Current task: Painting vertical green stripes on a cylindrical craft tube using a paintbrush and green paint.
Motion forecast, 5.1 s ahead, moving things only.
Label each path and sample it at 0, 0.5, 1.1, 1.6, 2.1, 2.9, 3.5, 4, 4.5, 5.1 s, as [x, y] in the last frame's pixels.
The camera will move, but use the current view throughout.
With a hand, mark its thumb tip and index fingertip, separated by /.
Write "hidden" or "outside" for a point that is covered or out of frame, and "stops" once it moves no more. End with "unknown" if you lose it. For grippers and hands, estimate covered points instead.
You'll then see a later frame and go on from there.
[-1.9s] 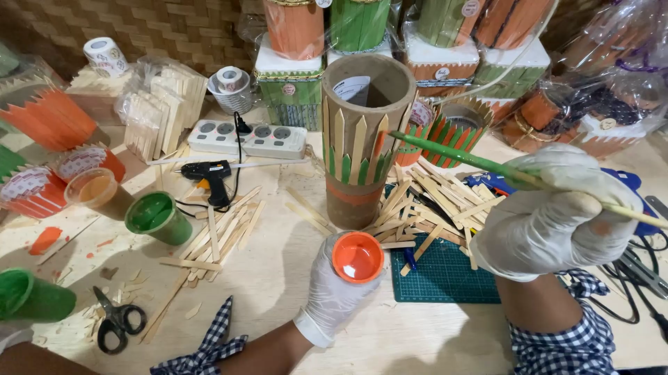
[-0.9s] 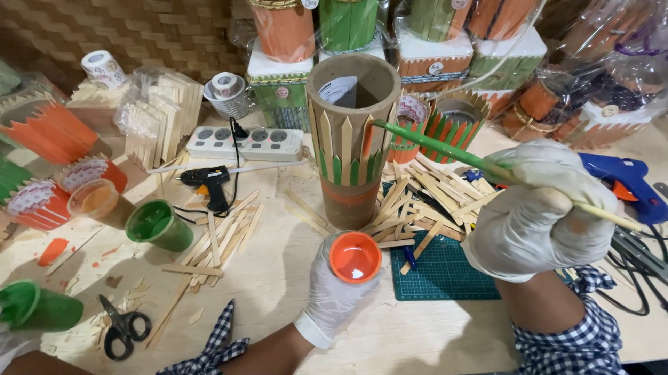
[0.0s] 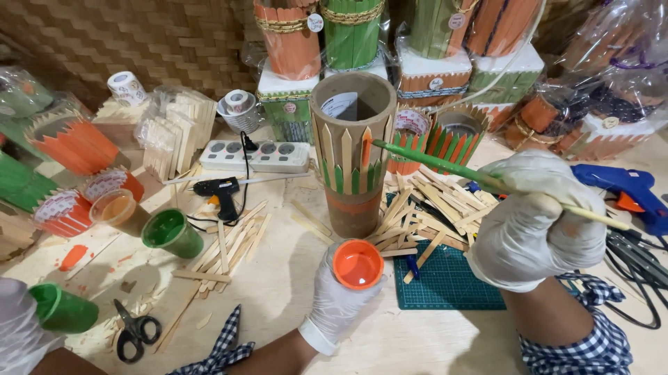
green-handled paintbrush: [498, 183] [497, 179] [494, 187] [493, 182] [491, 182] [478, 187] [484, 188] [487, 194] [511, 194] [386, 248]
right hand: [544, 202]/[585, 203] [542, 200]/[572, 188] [537, 202]/[561, 187] [534, 206]/[534, 177] [533, 198]/[561, 194] [515, 200]/[550, 203] [520, 197]/[559, 199] [527, 207]/[566, 212] [598, 229]/[574, 212] [382, 236]/[382, 245]

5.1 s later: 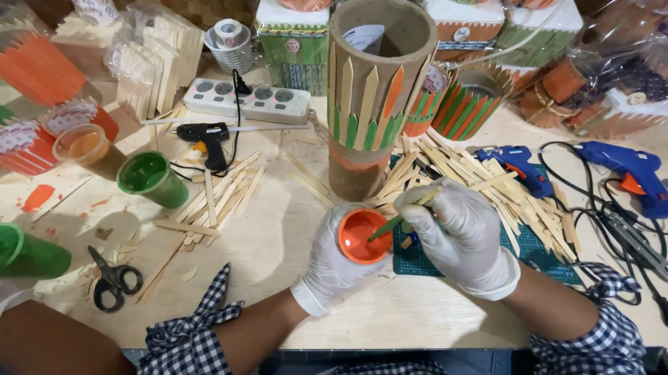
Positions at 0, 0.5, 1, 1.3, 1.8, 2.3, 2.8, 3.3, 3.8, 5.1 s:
green-handled paintbrush: [405, 214] [406, 206] [429, 173] [488, 147] [512, 146] [510, 145] [497, 155] [515, 161] [526, 161] [531, 144]
left hand: [395, 256]/[370, 212] [392, 253]/[366, 211] [393, 243]/[365, 203] stops
right hand: [402, 200]/[400, 210] [412, 190]/[404, 201] [464, 134]/[445, 150] [547, 115]/[528, 127] [573, 150]/[552, 143] [565, 151]/[547, 142] [538, 160]/[554, 148] [566, 171]/[569, 151] [580, 181]/[621, 170] [585, 166]/[643, 171]

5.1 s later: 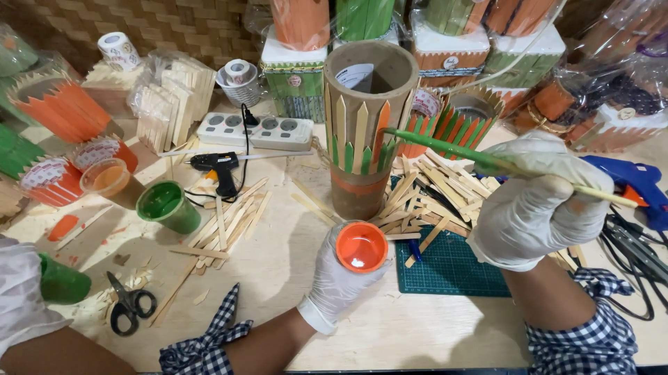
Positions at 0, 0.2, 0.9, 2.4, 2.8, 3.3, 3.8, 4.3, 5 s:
green-handled paintbrush: [506, 166] [510, 174] [509, 175] [467, 199] [456, 196] [501, 216] [536, 247] [477, 230] [415, 230]
left hand: [394, 259]/[369, 226] [394, 258]/[369, 226] [394, 259]/[369, 226] [393, 259]/[368, 225] [393, 258]/[367, 226] [391, 267]/[365, 227] [312, 244]/[298, 204] [355, 208]/[345, 144] [368, 201]/[352, 154]
right hand: [558, 184]/[599, 187] [561, 185]/[558, 170] [557, 193]/[609, 208] [497, 209]/[515, 205] [485, 208]/[503, 204] [542, 227]/[585, 245] [595, 247]/[569, 242] [521, 218]/[487, 221] [437, 212]/[424, 217]

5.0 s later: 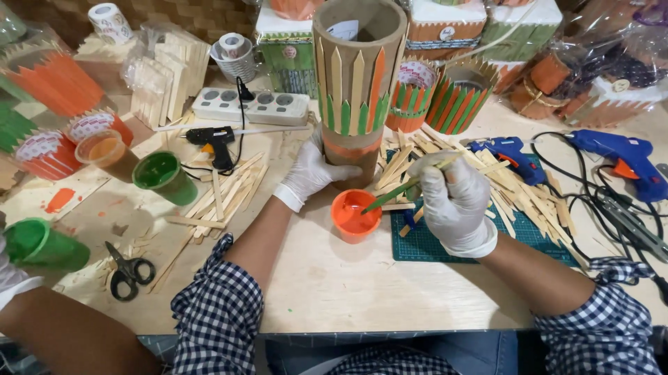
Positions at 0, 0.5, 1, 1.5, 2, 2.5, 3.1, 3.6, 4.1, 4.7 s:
green-handled paintbrush: [407, 186] [389, 179] [442, 151] [427, 153] [474, 106] [469, 115] [455, 126] [457, 125] [448, 125] [450, 127]
right hand: [428, 166]/[416, 174] [398, 158]/[391, 165] [480, 126]/[454, 140] [463, 124]/[441, 136] [518, 94]/[496, 94] [502, 111]/[483, 106] [484, 116]/[464, 115] [485, 119]/[464, 115] [479, 120]/[455, 117] [480, 120]/[455, 119]

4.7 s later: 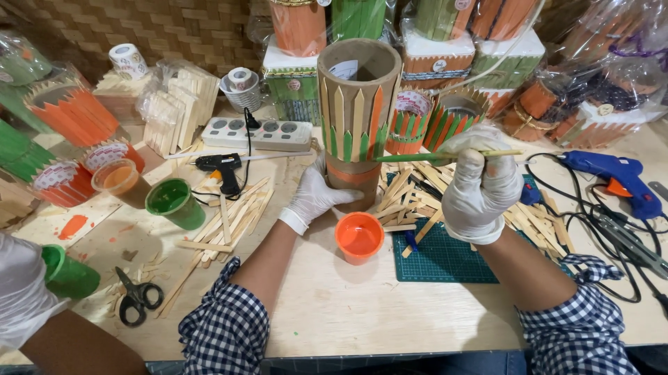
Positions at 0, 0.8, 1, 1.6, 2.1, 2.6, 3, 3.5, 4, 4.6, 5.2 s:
green-handled paintbrush: [446, 156] [453, 152] [456, 151] [460, 149] [465, 146] [479, 151] [461, 157] [448, 156] [456, 156] stops
right hand: [473, 151]/[451, 149] [479, 151]/[458, 144] [480, 151]/[461, 144] [492, 150]/[472, 141] [495, 150]/[480, 141] [523, 160]/[513, 144] [492, 154]/[470, 150] [474, 151]/[454, 146] [485, 152]/[465, 146] [481, 152]/[463, 145] [483, 157]/[467, 145]

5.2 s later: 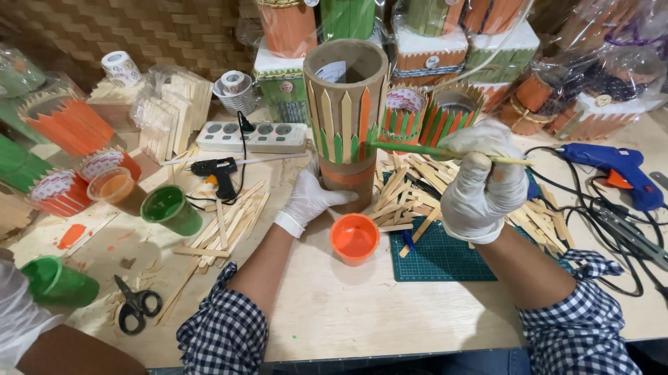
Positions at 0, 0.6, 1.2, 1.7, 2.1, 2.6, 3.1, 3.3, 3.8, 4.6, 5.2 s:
green-handled paintbrush: [449, 153] [457, 147] [561, 151] [492, 171] [449, 165] [388, 202] [375, 205] [372, 208] [398, 180] [416, 171] [513, 120]
cardboard tube decorated with pointed sticks: [345, 128] [345, 128] [343, 129] [350, 130] [344, 128] [357, 130] [363, 127] [361, 127] [359, 128] [355, 132] [353, 132]
left hand: [361, 198]/[343, 157] [357, 195]/[346, 158] [354, 204]/[350, 169] [360, 211]/[344, 170] [353, 204]/[331, 157] [360, 208]/[351, 169] [364, 209]/[352, 167] [365, 211]/[351, 169] [363, 210]/[351, 165] [361, 209]/[350, 162] [360, 207]/[352, 169]
right hand: [472, 157]/[457, 144] [495, 152]/[483, 145] [644, 165]/[608, 144] [555, 148]/[505, 163] [477, 163]/[457, 159] [396, 199]/[387, 198] [378, 194]/[372, 196] [372, 195]/[367, 198] [411, 147]/[399, 163] [428, 138]/[419, 150] [577, 109]/[551, 111]

